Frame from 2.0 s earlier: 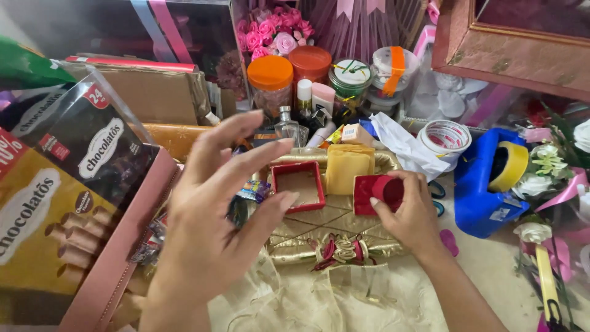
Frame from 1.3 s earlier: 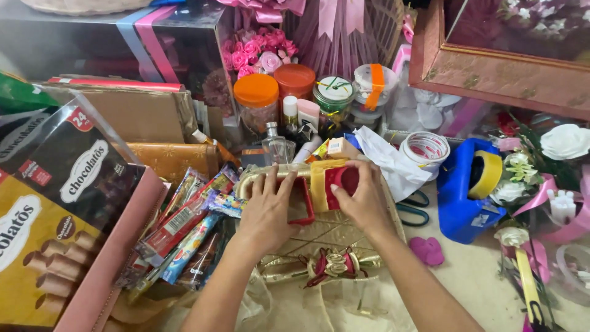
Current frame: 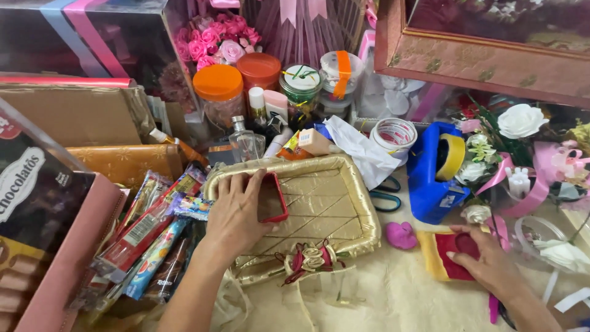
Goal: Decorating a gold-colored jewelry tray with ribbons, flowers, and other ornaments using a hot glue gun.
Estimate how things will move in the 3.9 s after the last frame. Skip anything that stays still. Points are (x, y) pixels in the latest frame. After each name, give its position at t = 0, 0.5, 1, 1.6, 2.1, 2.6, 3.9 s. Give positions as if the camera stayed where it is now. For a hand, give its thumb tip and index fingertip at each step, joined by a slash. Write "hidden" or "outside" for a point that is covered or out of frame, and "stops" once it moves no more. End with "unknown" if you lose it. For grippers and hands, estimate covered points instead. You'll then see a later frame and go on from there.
red square open box: (269, 197) (268, 198) (282, 189) (420, 225) (478, 244) (453, 229) (439, 228)
red velvet ring holder: (458, 254) (466, 257) (474, 260) stops
folded yellow cloth: (433, 255) (443, 263) stops
left hand: (277, 229)/(260, 168) (269, 229)/(256, 168) (280, 225)/(262, 159) (306, 251)/(291, 230) (311, 277)/(312, 246) (296, 269)/(311, 250) (390, 321)/(402, 284)
right hand: (451, 253)/(450, 230) (404, 226)/(408, 185) (282, 177)/(286, 159) (439, 200)/(433, 191) (497, 231)/(487, 220) (475, 215)/(477, 198) outside

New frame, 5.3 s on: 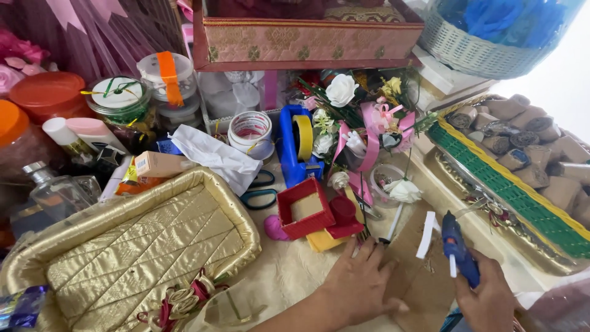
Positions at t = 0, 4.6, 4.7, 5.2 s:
blue hot glue gun: (456, 247) (413, 239) (416, 239) (462, 247)
brown cardboard sheet: (422, 272) (404, 281) stops
left hand: (405, 303)/(391, 259) (39, 257)/(25, 215) (46, 261)/(37, 220) (69, 273)/(56, 230)
right hand: (459, 276)/(471, 249) (441, 277)/(429, 239) (444, 277)/(432, 240) (476, 277)/(481, 256)

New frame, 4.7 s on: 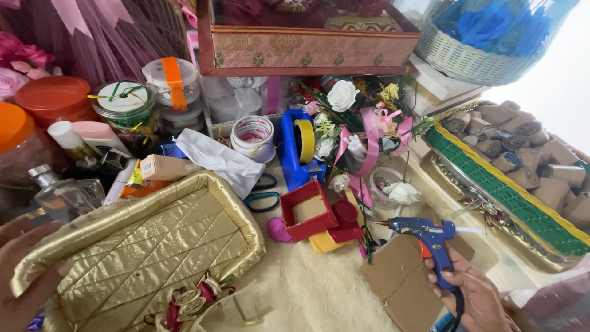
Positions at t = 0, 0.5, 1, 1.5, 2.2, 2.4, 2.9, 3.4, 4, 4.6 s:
blue hot glue gun: (428, 236) (468, 244) (444, 251) (412, 255) (398, 272) stops
small black scissors: (372, 242) (372, 242) (372, 242) (372, 242) (372, 242) (368, 241) (368, 239) (365, 238) (367, 230) (367, 230)
left hand: (58, 265)/(50, 224) (78, 278)/(67, 235) (79, 279)/(67, 237) (80, 279)/(69, 237) (78, 279)/(67, 235) (76, 279)/(66, 234) (80, 277)/(65, 233) (79, 278)/(65, 234) (76, 281)/(71, 235) (75, 283)/(71, 238)
right hand: (445, 276)/(432, 241) (474, 276)/(479, 256) (439, 276)/(453, 250) (416, 238)/(411, 226) (384, 227)/(375, 229) (389, 241)/(381, 243) (381, 245)/(382, 241) (376, 229)/(371, 222) (378, 208)/(372, 200) (395, 207)/(387, 176)

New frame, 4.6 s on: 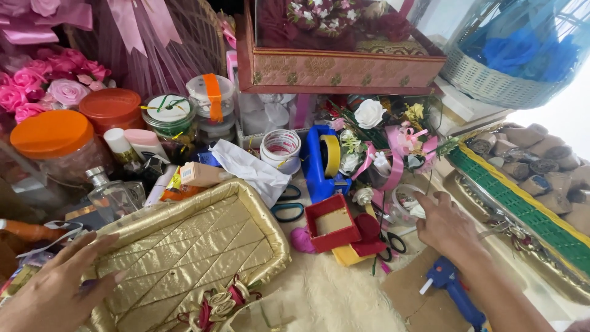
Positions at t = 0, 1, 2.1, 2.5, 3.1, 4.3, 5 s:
gold satin tray: (184, 261) (184, 261) (184, 261) (184, 261) (184, 261) (195, 265) (234, 267)
crumpled white paper: (251, 171) (251, 171) (251, 171) (237, 158) (334, 128) (289, 140) (289, 140)
sheer gold ribbon: hidden hidden hidden hidden hidden outside (102, 248)
white artificial rose with stem: (419, 208) (420, 203) (401, 213) (392, 218) stops
left hand: (119, 276)/(118, 234) (123, 276)/(121, 236) (126, 271)/(120, 235) (124, 268)/(118, 232) (125, 268)/(118, 233) (105, 254)/(96, 240) (84, 254)/(87, 233)
right hand: (421, 224)/(413, 193) (415, 214)/(423, 196) (330, 189)/(333, 170) (255, 192)/(252, 187) (337, 155)/(342, 148) (254, 211)/(264, 202) (268, 205)/(269, 185)

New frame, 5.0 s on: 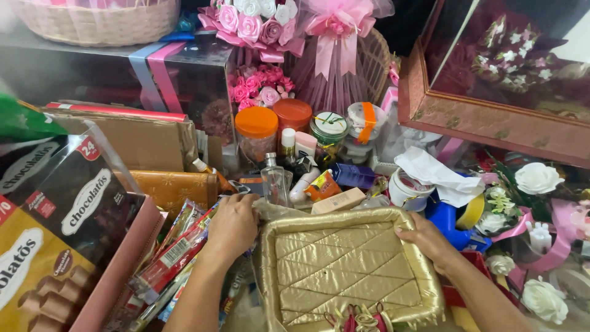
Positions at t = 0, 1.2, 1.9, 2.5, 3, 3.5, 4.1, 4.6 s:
gold satin tray: (346, 272) (327, 288) stops
sheer gold ribbon: (263, 212) (265, 227) (301, 242) (305, 189) (258, 213) (251, 217) (254, 216) (238, 280)
left hand: (255, 211)/(257, 197) (257, 234)/(268, 217) (232, 271)/(246, 230) (299, 235)/(293, 199) (247, 230)/(242, 199) (236, 237)/(243, 205) (247, 237)/(241, 208) (314, 280)/(310, 235)
right hand: (393, 230)/(396, 212) (280, 242)/(270, 219) (357, 225)/(342, 212) (338, 187)/(322, 175) (314, 258)/(307, 251) (327, 286)/(306, 285) (441, 248)/(439, 258) outside

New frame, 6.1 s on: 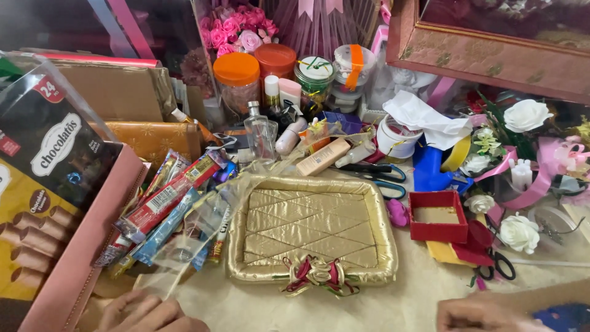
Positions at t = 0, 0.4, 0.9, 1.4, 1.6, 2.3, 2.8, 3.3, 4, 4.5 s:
gold satin tray: (312, 231) (312, 231) (312, 231) (312, 231) (312, 231) (312, 231) (314, 226) (317, 222) (324, 203) (322, 210)
sheer gold ribbon: (217, 207) (217, 207) (217, 207) (210, 233) (206, 232) (208, 219) (222, 206) stops
left hand: (199, 323)/outside (203, 305)/(202, 292) (313, 321)/(313, 312) outside (293, 328)/(284, 327) (276, 311)/(258, 301) (307, 289)/(308, 253) (315, 270)/(316, 254) (323, 234)/(316, 218) (327, 249)/(321, 234)
right hand: (421, 329)/outside (389, 304)/(399, 305) (402, 312)/(398, 315) (429, 307)/(429, 316) (416, 300)/(418, 308) (389, 300)/(397, 290) (419, 268)/(417, 253) (400, 275)/(389, 245) (430, 239)/(425, 209) (439, 234)/(446, 222)

